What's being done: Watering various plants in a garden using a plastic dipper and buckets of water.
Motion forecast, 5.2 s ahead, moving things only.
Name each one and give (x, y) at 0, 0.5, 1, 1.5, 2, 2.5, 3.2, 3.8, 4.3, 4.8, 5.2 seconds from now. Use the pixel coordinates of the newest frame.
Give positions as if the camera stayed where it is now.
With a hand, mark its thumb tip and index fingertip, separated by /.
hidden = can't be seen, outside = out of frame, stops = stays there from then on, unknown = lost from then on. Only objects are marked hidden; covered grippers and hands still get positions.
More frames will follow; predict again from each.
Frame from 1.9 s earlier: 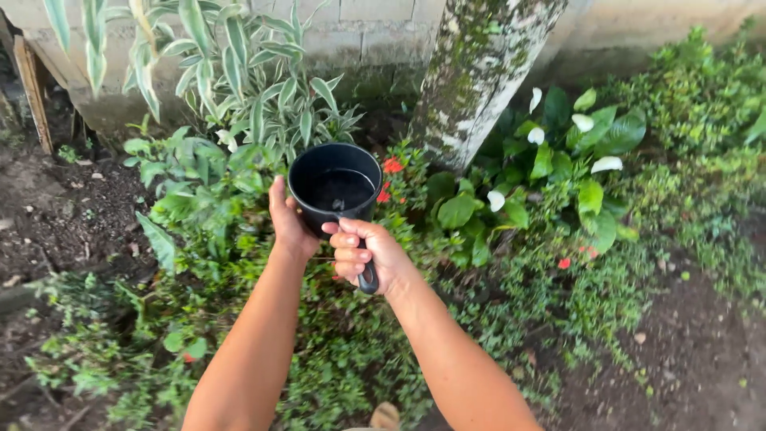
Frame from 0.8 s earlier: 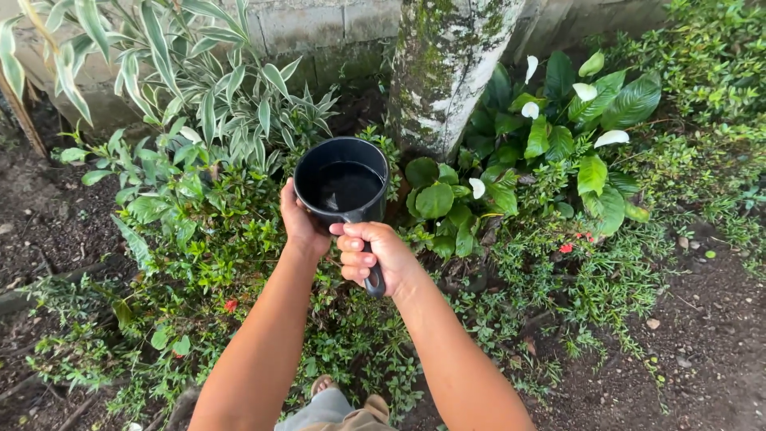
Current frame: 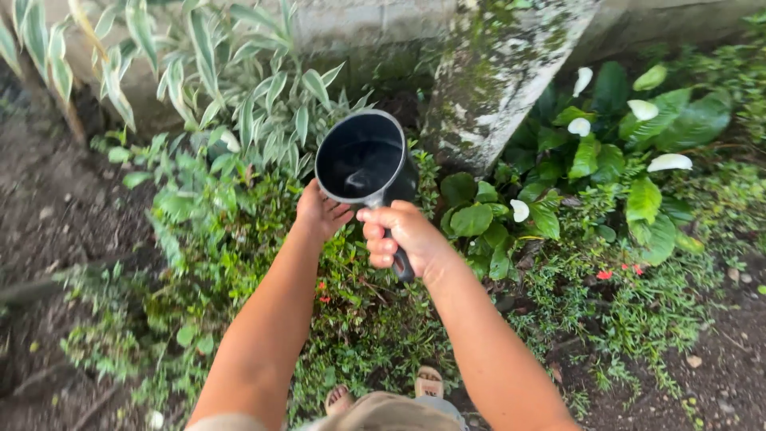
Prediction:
black plastic dipper: (366, 166) (400, 152) (397, 150) (385, 155) (428, 149) (436, 155) (455, 156) (458, 160) (461, 149) (433, 111) (422, 94)
left hand: (319, 177)/(339, 182) (344, 165)/(345, 167) (338, 175)/(339, 180) (315, 174)/(331, 188) (366, 184)/(367, 182) (362, 157)/(380, 169) (394, 170)/(395, 175) (368, 185)/(381, 191) (377, 184)/(381, 189) (372, 161)/(374, 151) (371, 116)/(375, 125)
right hand: (365, 214)/(372, 221) (395, 207)/(400, 205) (398, 202)/(407, 205) (392, 202)/(401, 204) (423, 196)/(432, 201) (440, 199)/(439, 203) (450, 209)/(459, 212) (465, 203)/(460, 206) (464, 190)/(465, 194) (426, 158)/(436, 163) (412, 133)/(423, 139)

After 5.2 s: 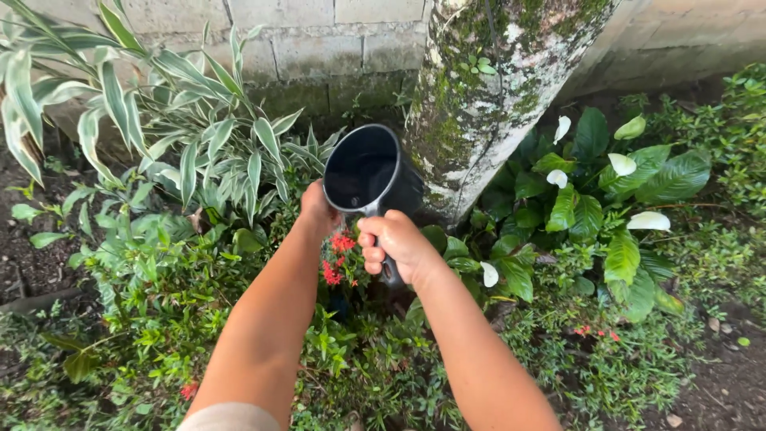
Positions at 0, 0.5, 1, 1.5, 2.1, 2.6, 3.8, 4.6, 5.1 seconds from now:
black plastic dipper: (371, 177) (386, 165) (396, 177) (400, 178) (389, 187) (368, 212) (537, 272) (446, 291) (488, 256)
left hand: (328, 176)/(331, 187) (346, 202)/(345, 203) (340, 180)/(344, 190) (321, 195)/(340, 207) (323, 182)/(342, 197) (318, 214)/(323, 214) (413, 252)/(423, 254) (358, 268)/(360, 275) (405, 232)/(410, 237)
right hand: (358, 222)/(371, 229) (369, 218)/(378, 225) (388, 213)/(393, 220) (386, 223)/(397, 232) (383, 229)/(396, 237) (361, 264)/(372, 268) (531, 330)/(538, 329) (453, 336)/(467, 340) (487, 298)/(497, 304)

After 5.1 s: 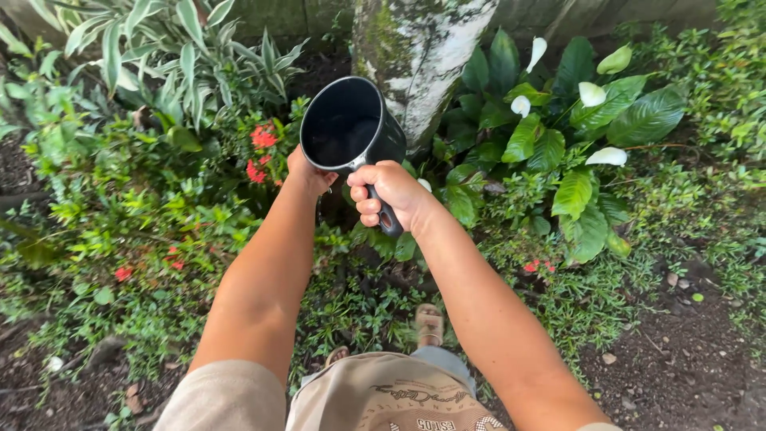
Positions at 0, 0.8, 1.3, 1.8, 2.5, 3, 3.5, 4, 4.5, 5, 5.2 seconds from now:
black plastic dipper: (352, 132) (472, 73) (501, 68) (506, 74) (521, 77) (476, 91) (451, 97) (454, 94) (452, 85) (448, 83) (443, 87)
left hand: (315, 131)/(322, 138) (400, 114)/(400, 115) (405, 95)/(423, 103) (417, 116)/(418, 124) (456, 72)/(485, 95) (454, 97)/(458, 104) (447, 99)/(403, 107) (462, 99)/(397, 95) (460, 80)/(396, 101) (462, 90)/(391, 83) (457, 90)/(387, 97)
right hand: (350, 177)/(360, 184) (459, 126)/(466, 128) (496, 112)/(508, 117) (492, 123)/(503, 127) (511, 115)/(508, 117) (494, 119)/(477, 135) (476, 128)/(468, 138) (445, 131)/(443, 135) (442, 116)/(436, 122) (439, 123)/(435, 130) (435, 125)/(435, 127)

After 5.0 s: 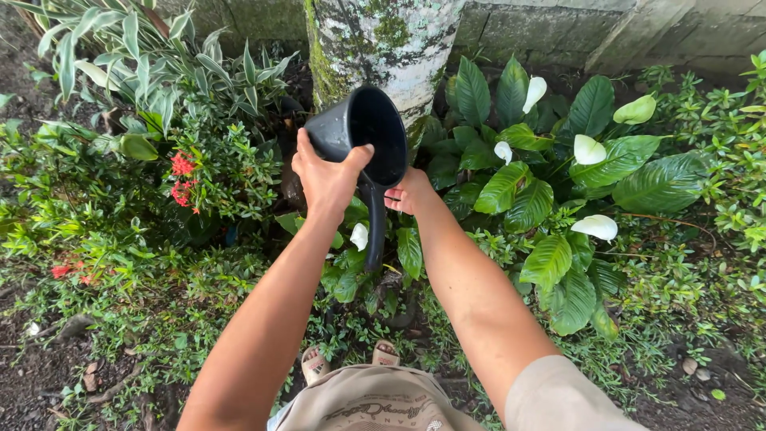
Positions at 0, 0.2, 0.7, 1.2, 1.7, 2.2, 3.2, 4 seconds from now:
black plastic dipper: (359, 138) (355, 141) (355, 149) (358, 152) (362, 145) (365, 136) (360, 128) (355, 123)
left hand: (367, 151)/(296, 130) (361, 149)/(294, 143) (350, 154)/(297, 158) (347, 153)/(306, 162) (358, 155)/(301, 152) (381, 147)/(307, 124) (376, 138)/(300, 119) (370, 132)/(292, 114)
right hand: (390, 165)/(386, 172) (388, 166)/(388, 169) (392, 162)/(385, 170) (391, 165)/(386, 169) (404, 157)/(404, 174) (397, 160)/(389, 161) (385, 154)/(384, 157) (382, 153)/(383, 159)

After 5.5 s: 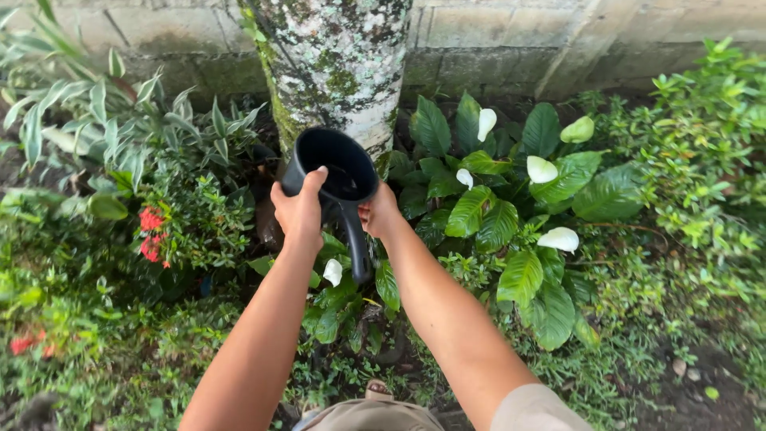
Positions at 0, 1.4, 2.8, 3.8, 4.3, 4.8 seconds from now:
black plastic dipper: (332, 169) (407, 191) (500, 172) (611, 113) (611, 93) (629, 81)
left hand: (323, 174)/(274, 183) (386, 198)/(384, 201) (475, 177)/(446, 182) (501, 137)/(512, 141) (506, 127)/(513, 122) (537, 106)/(534, 116)
right hand: (368, 177)/(358, 192) (435, 205)/(414, 210) (498, 197)/(479, 213) (592, 157)/(594, 164) (589, 145)/(589, 147) (607, 124)/(611, 134)

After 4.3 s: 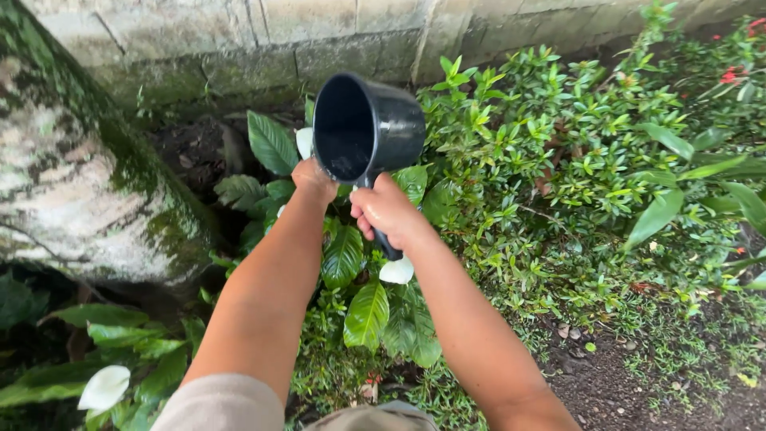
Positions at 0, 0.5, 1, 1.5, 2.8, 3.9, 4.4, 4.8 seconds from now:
black plastic dipper: (366, 131) (376, 117) (350, 135) (245, 182) (17, 313) (144, 265) (214, 259) (229, 244)
left hand: (319, 154)/(328, 146) (336, 131)/(335, 143) (321, 160)/(327, 166) (247, 195)/(255, 195) (97, 286)/(99, 291) (110, 287)/(159, 282) (215, 276)/(144, 264) (249, 258)/(162, 244)
right hand: (354, 199)/(358, 199) (365, 173)/(372, 185) (345, 192)/(352, 196) (252, 249)/(257, 251) (56, 383)/(73, 394) (166, 302)/(164, 332) (302, 251)/(294, 258) (294, 235)/(290, 236)

